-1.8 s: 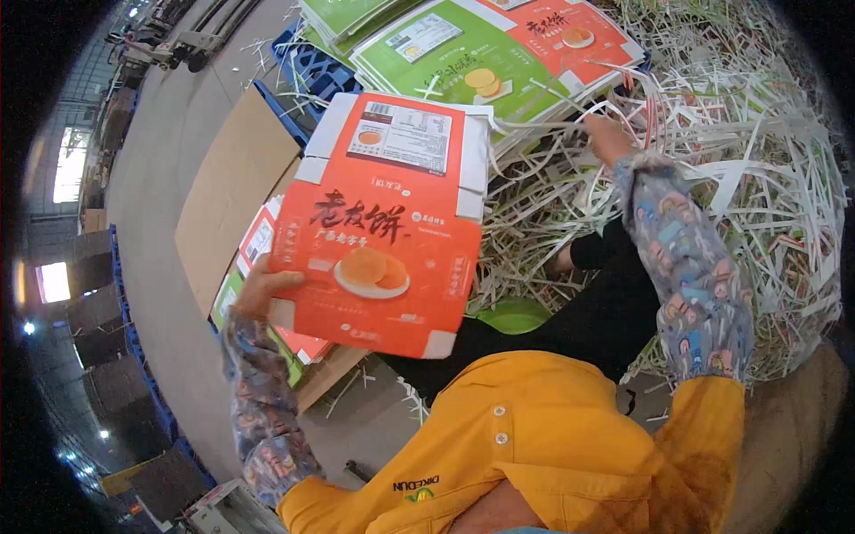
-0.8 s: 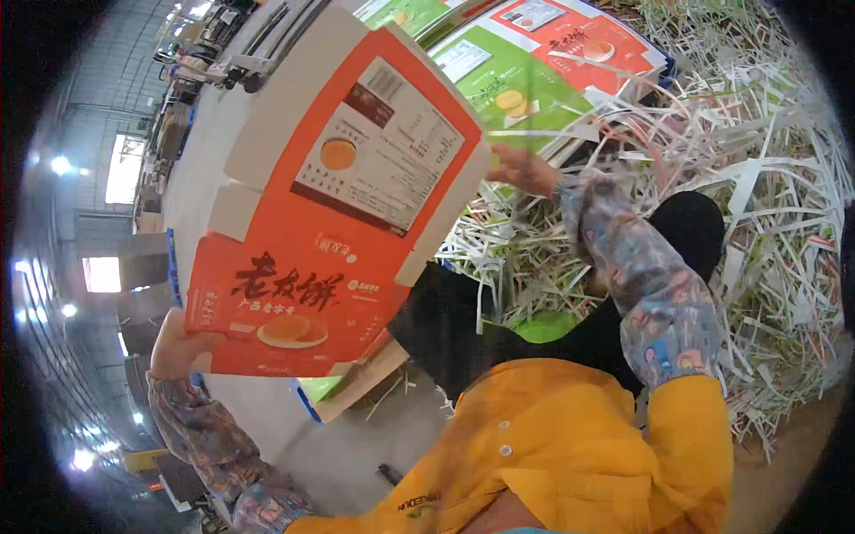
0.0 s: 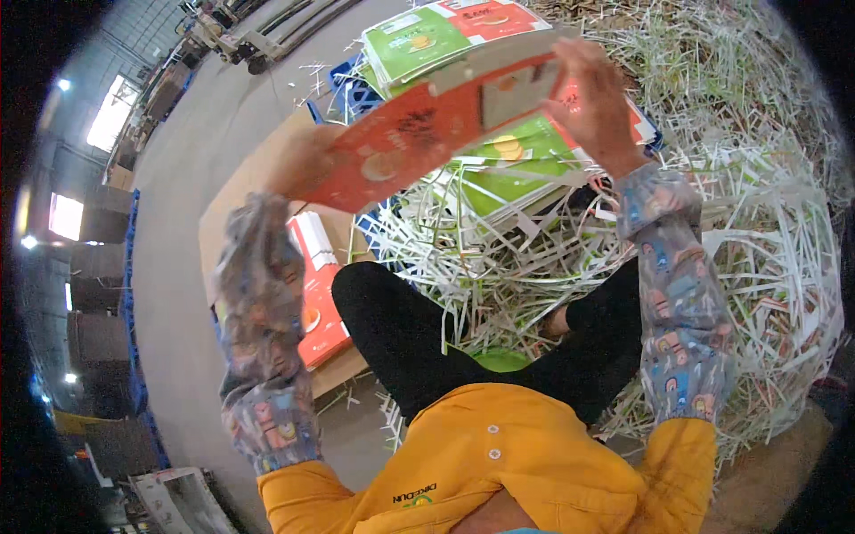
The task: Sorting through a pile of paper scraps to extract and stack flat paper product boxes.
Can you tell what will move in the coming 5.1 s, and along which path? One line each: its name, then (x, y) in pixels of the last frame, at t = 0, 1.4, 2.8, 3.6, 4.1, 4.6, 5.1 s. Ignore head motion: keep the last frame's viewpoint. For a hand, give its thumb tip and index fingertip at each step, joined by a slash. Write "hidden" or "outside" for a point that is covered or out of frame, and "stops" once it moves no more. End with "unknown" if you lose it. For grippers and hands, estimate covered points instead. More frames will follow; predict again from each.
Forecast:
red flat product boxes: (434, 123) (237, 228) (302, 289) (315, 291) (307, 298) (304, 287) (304, 287)
bunch of paper scraps: (461, 240) (461, 240) (461, 240) (461, 240) (461, 240) (461, 240) (401, 213)
left hand: (348, 159)/(352, 147) (260, 304)/(258, 305) (353, 282)/(346, 280) (305, 343)/(294, 355) (304, 355)/(293, 360) (355, 250)/(338, 246) (433, 265)/(434, 266)
right hand: (549, 99)/(556, 50) (182, 159)/(154, 149) (504, 258)/(505, 252) (510, 271)/(513, 267) (489, 274)/(490, 267) (497, 155)/(502, 129) (452, 246)/(466, 231)

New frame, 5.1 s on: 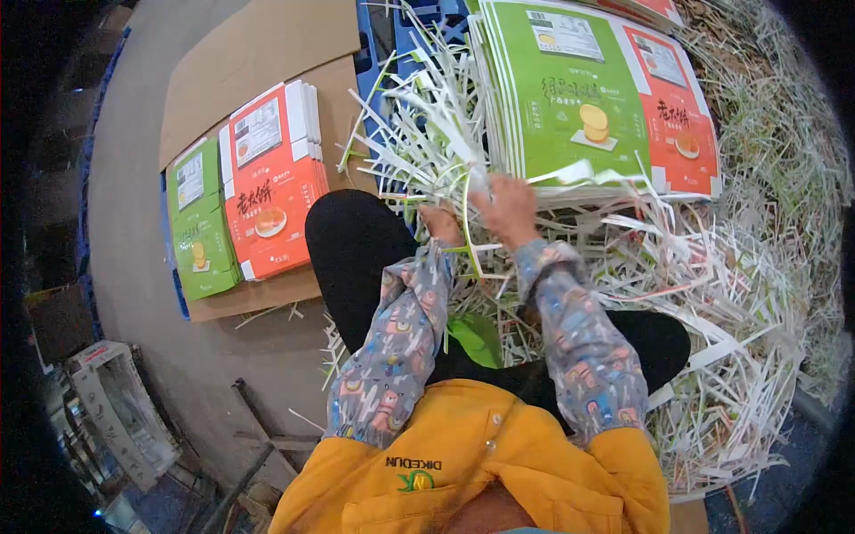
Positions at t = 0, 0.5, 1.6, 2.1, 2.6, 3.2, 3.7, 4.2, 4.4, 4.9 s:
green flat product boxes: (574, 87) (574, 87) (574, 87) (574, 87) (574, 87) (582, 91) (584, 88) (584, 98) (593, 94) (601, 92)
bunch of paper scraps: (441, 140) (463, 174) (675, 276) (686, 290) (716, 319) stops
left hand: (437, 198)/(438, 198) (474, 214)/(481, 218) (515, 231)/(523, 197) (536, 234)/(541, 217) (511, 183)/(501, 168) (536, 164)/(534, 165) (525, 184)/(528, 178) (539, 173)/(546, 165) (536, 171)/(543, 164) (530, 192)/(536, 186)
right hand: (476, 195)/(498, 182) (488, 221)/(485, 210) (686, 224)/(698, 204) (679, 266)/(683, 260) (673, 353)/(675, 350) (592, 206)/(580, 205) (595, 173)/(589, 169) (603, 175)/(597, 173) (603, 158)/(597, 155) (615, 157)/(613, 154)

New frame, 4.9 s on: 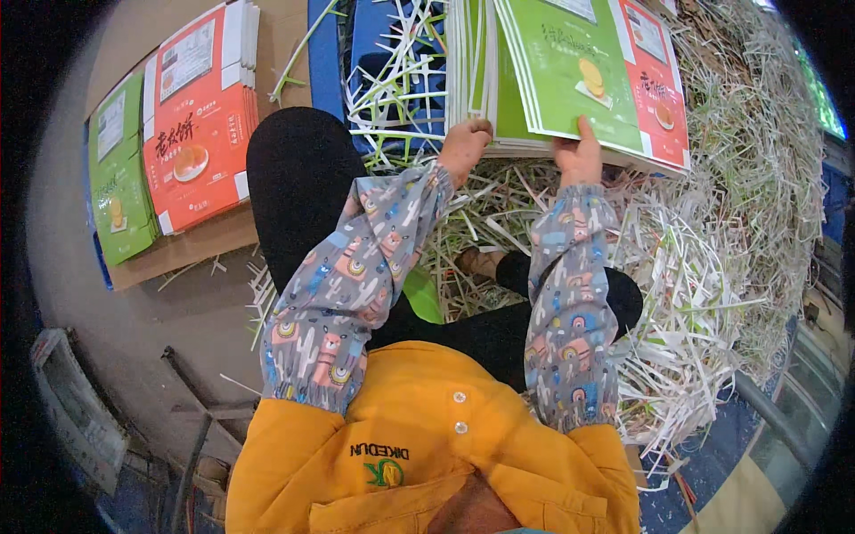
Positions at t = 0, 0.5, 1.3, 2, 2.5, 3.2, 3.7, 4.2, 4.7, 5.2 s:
green flat product boxes: (574, 51) (563, 57) (563, 55) (575, 50) (529, 94) (526, 93) (528, 63) (529, 95) (516, 105) (560, 131)
red flat product boxes: (659, 80) (653, 84) (651, 81) (655, 81) (634, 104) (637, 117) (641, 118) (636, 125) (630, 128) (641, 140)
left hand: (486, 138)/(493, 132) (497, 129)/(496, 120) (492, 129)/(494, 122) (500, 103)/(508, 107) (495, 142)/(483, 131) (485, 165)/(483, 155) (476, 100)/(483, 96) (490, 172)/(487, 153) (498, 229)/(495, 217) (308, 71)/(300, 73)
right hand: (582, 116)/(580, 113) (561, 130)/(563, 127) (562, 128)/(563, 128) (587, 116)/(585, 113) (527, 190)/(518, 178) (550, 203)/(534, 197) (557, 231)/(546, 239) (558, 206)/(540, 190) (552, 197)/(544, 185) (615, 234)/(606, 220)

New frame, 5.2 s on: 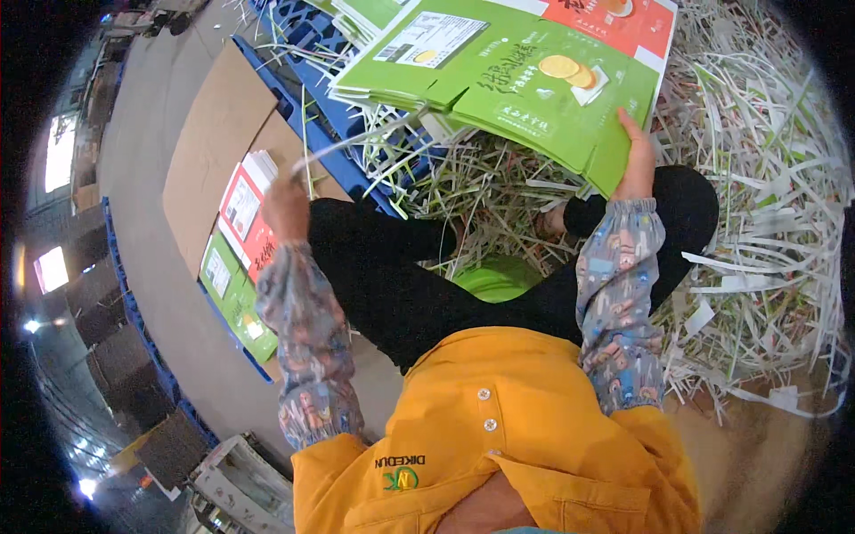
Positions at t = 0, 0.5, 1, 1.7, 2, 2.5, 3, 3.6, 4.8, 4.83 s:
green flat product boxes: (508, 67) (521, 60) (512, 70) (511, 91) (502, 86) (493, 80) (492, 78) (421, 93) (366, 117) (367, 118)
red flat product boxes: (601, 11) outside outside outside outside outside (571, 1) (550, 16) (540, 31) (535, 29)
left hand: (300, 173)/(300, 176) (401, 233)/(400, 230) (364, 71)/(382, 77) (323, 77)/(328, 69) (289, 79)/(273, 87) (391, 127)/(406, 130) (439, 191)/(424, 171) (418, 170)/(423, 161) (319, 203)/(322, 189) (320, 202)/(323, 187)
right hand: (624, 112)/(613, 106) (635, 111)/(621, 103) (634, 120)/(618, 114) (635, 135)/(622, 133) (628, 138)/(612, 133) (620, 132)/(604, 126) (612, 133)/(598, 125) (615, 100)/(607, 98) (525, 64)/(541, 37) (500, 57)/(511, 25)

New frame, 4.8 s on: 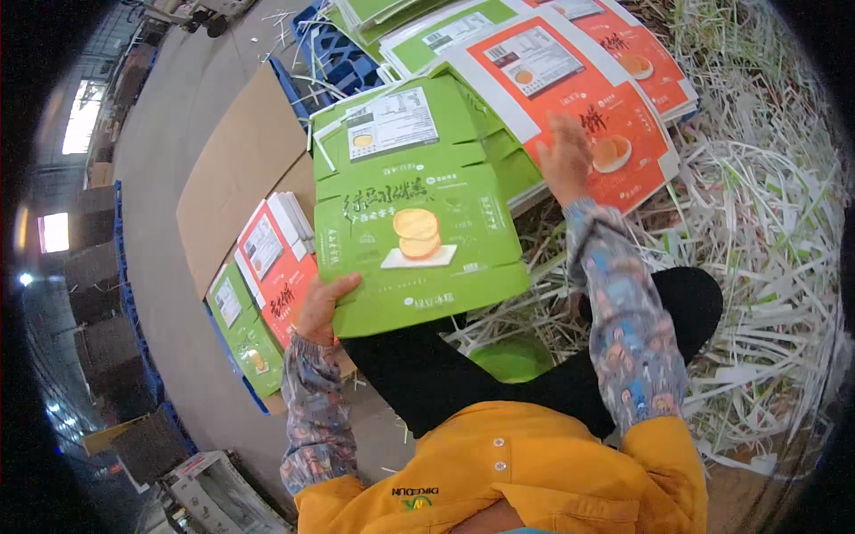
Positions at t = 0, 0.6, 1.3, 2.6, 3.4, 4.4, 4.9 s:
green flat product boxes: (407, 198) (289, 303) (279, 166) (504, 132) (172, 385) (267, 309) (253, 330)
red flat product boxes: (574, 113) (575, 108) (565, 114) (565, 114) (565, 114) (565, 114) (555, 119)
left hand: (355, 278)/(357, 260) (219, 417)/(218, 403) (182, 301)/(176, 285) (444, 196)/(442, 183) (208, 414)/(203, 413) (297, 363)/(303, 369) (298, 358)/(298, 359)
right hand: (540, 144)/(555, 113) (495, 116)/(497, 91) (545, 73)/(558, 49) (581, 88)/(597, 65) (148, 252)/(123, 249) (475, 210)/(471, 191) (554, 208)/(563, 198)

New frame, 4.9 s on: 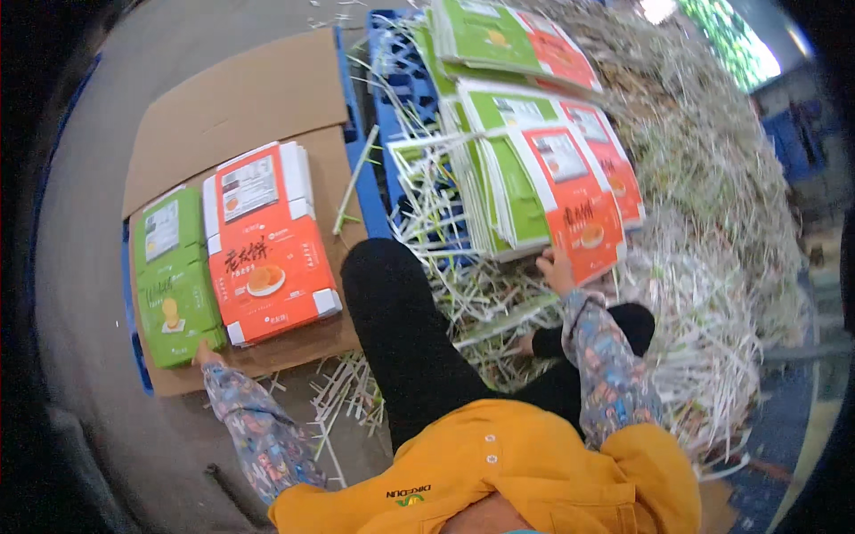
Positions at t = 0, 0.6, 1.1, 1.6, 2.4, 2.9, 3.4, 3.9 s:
green flat product boxes: (174, 276) (194, 270) stops
red flat product boxes: (574, 200) (573, 204) (593, 218) (579, 222) (602, 214) (613, 222) (610, 225) (590, 209)
left hand: (211, 331)/(208, 332) (382, 187)/(373, 173) (555, 255)/(551, 250) (555, 273)/(552, 266) (565, 255)/(559, 245) (572, 252)/(567, 244) (566, 251)/(562, 244) (562, 236)/(556, 231)
right hand: (545, 262)/(552, 257) (576, 279)/(573, 278) (583, 291)/(582, 282) (604, 294)/(595, 290) (621, 288)/(614, 284) (626, 293)/(619, 282) (623, 299)/(617, 290) (605, 300)/(599, 306)

